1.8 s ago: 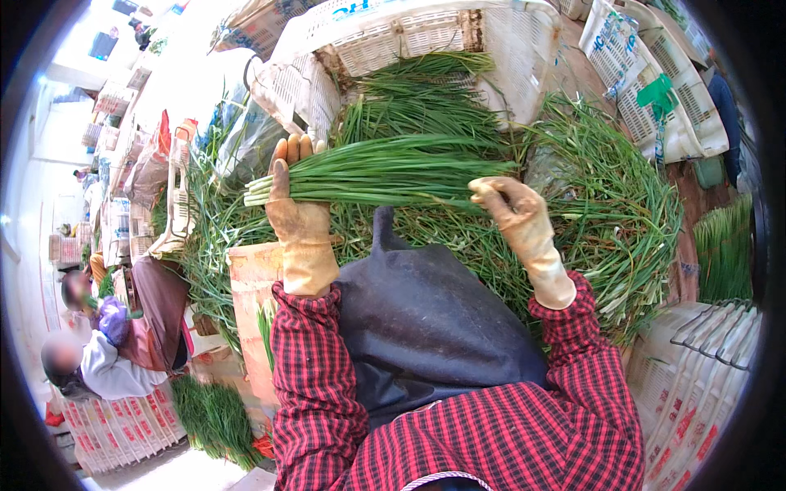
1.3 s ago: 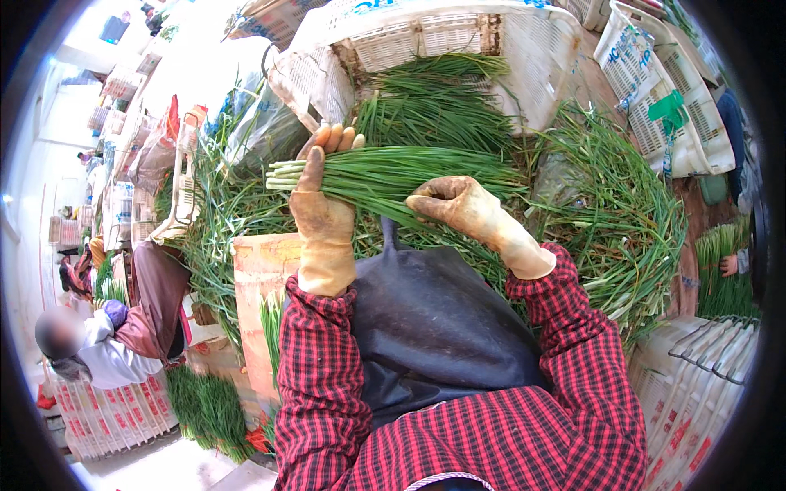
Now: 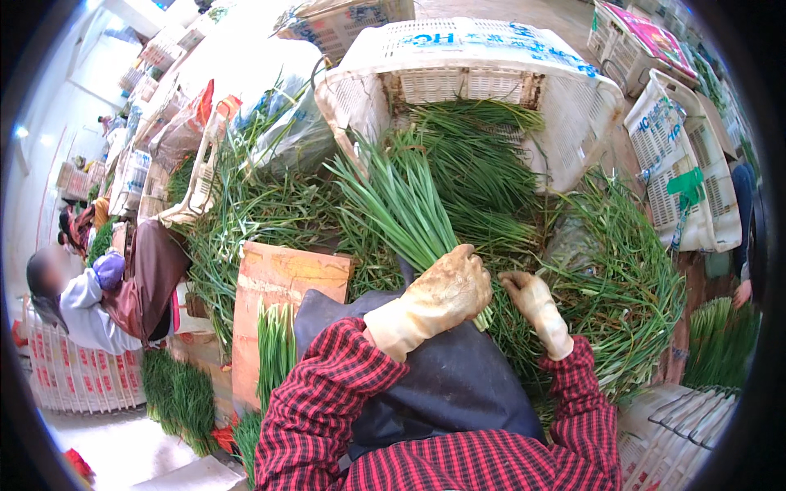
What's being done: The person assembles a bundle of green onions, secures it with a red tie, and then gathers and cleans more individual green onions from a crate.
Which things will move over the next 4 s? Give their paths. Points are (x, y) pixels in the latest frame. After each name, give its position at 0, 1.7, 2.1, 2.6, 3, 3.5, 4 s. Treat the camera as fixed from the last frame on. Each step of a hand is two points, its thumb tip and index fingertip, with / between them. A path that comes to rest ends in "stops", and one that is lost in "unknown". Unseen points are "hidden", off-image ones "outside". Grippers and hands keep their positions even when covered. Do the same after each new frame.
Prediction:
bundle of cleaned green onions: (411, 221) (426, 255) (420, 238) (422, 232) (415, 233) (418, 241) (410, 243)
small bunch of green onions: hidden (481, 235) (496, 224) (504, 203) (478, 205) (482, 230) (473, 223)
left hand: (468, 289)/(469, 287) (445, 242)/(454, 230) (440, 236)/(459, 207) (453, 247)/(445, 225) (441, 247)/(434, 226) (432, 256)/(429, 236) (433, 264)/(437, 250)
right hand: (503, 283)/(503, 276) (517, 252)/(524, 251) (535, 244)/(541, 247) (579, 182)/(553, 186) (487, 235)/(487, 227) (590, 239)/(584, 237) (509, 221)/(510, 200)

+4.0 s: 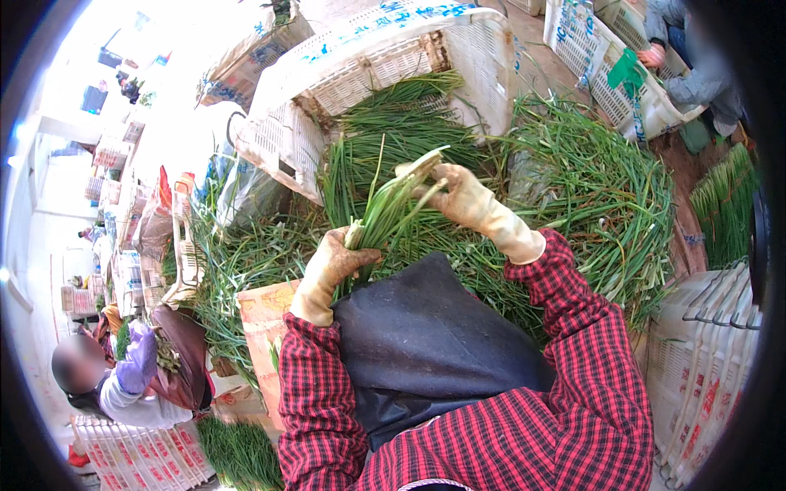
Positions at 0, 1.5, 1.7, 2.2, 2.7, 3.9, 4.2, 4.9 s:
bundle of cleaned green onions: (349, 243) (361, 255) (364, 257) (359, 252) (327, 252) (357, 233) (345, 235) (360, 222)
small bunch of green onions: (395, 203) (424, 225) (430, 229) (417, 214) (394, 189) hidden hidden hidden
left hand: (376, 254)/(377, 239) (387, 273)/(385, 263) (389, 277)/(389, 264) (389, 264)/(385, 246) (362, 235)/(359, 201) (376, 230)/(368, 213) (370, 228)/(368, 222) (368, 223)/(367, 216)
right hand: (425, 186)/(420, 167) (506, 170)/(506, 165) (464, 180)/(447, 174) (537, 115)/(531, 118) (415, 152)/(406, 143) (361, 184)/(343, 192) (482, 218)/(485, 201) (475, 210)/(488, 209)

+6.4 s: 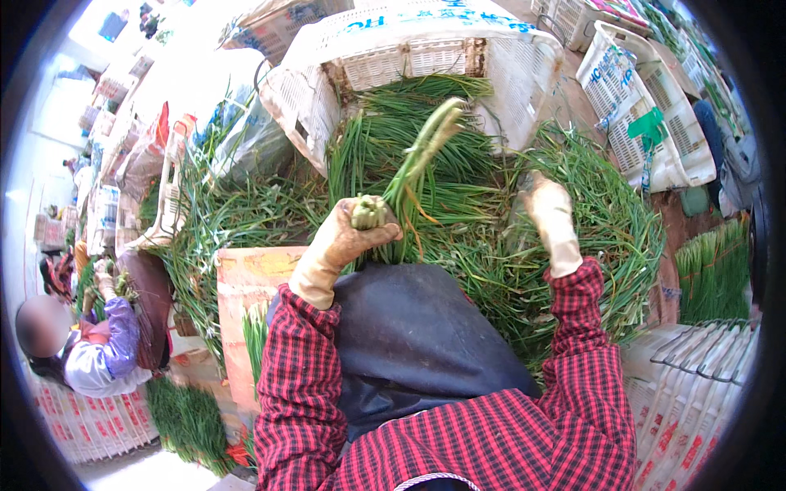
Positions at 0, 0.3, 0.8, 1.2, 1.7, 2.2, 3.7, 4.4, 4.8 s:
bundle of cleaned green onions: (366, 216) (358, 210) (366, 209) (351, 219) (352, 221) (363, 229) (339, 184) (372, 222) (371, 215)
small bunch of green onions: (411, 172) (411, 157) (412, 168) (433, 175) (430, 182) (432, 203) (398, 190) hidden hidden
left hand: (395, 231)/(389, 228) (390, 218)/(387, 217) (393, 222)/(389, 221) (379, 242)/(374, 237) (384, 241)/(381, 238) (395, 254)/(391, 246) (359, 178)/(355, 162) (350, 180)/(348, 167) (302, 178)/(310, 165)
right hand: (516, 184)/(521, 168) (404, 207)/(410, 185) (562, 244)/(554, 256) (448, 156)/(432, 141) (440, 169)/(430, 176) (593, 172)/(591, 189) (397, 152)/(385, 152) (371, 188)/(363, 160) (483, 203)/(478, 194)

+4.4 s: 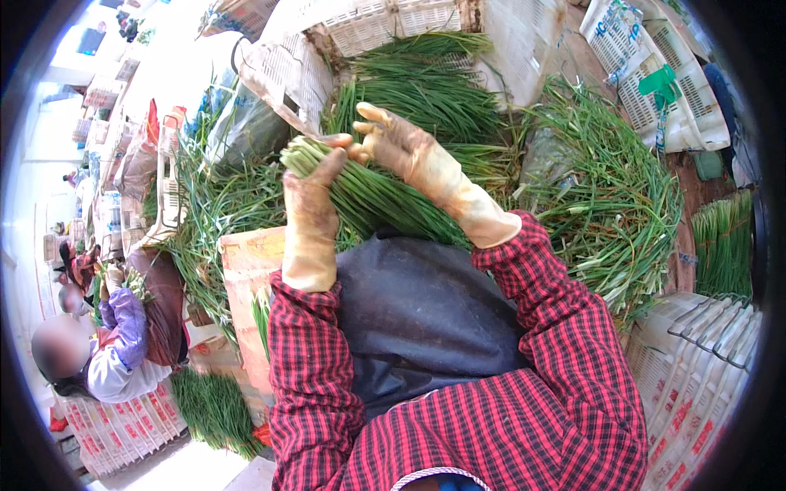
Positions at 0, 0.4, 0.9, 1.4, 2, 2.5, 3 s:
bundle of cleaned green onions: (368, 194) (370, 184) (332, 182) (307, 185) (365, 184) (382, 195) (381, 187)
small bunch of green onions: hidden hidden hidden (446, 174) (439, 140) (425, 153) (417, 139)
left hand: (339, 151)/(336, 137) (289, 155)/(297, 139) (223, 180)/(223, 171) (325, 168)/(318, 161) (378, 175)/(378, 164) (405, 205)/(400, 189) (396, 197)/(386, 186)
right hand: (363, 157)/(353, 127) (491, 162)/(485, 153) (482, 204)/(481, 200) (499, 172)/(502, 168) (491, 141)/(494, 131) (465, 115)/(450, 114) (414, 166)/(420, 169)

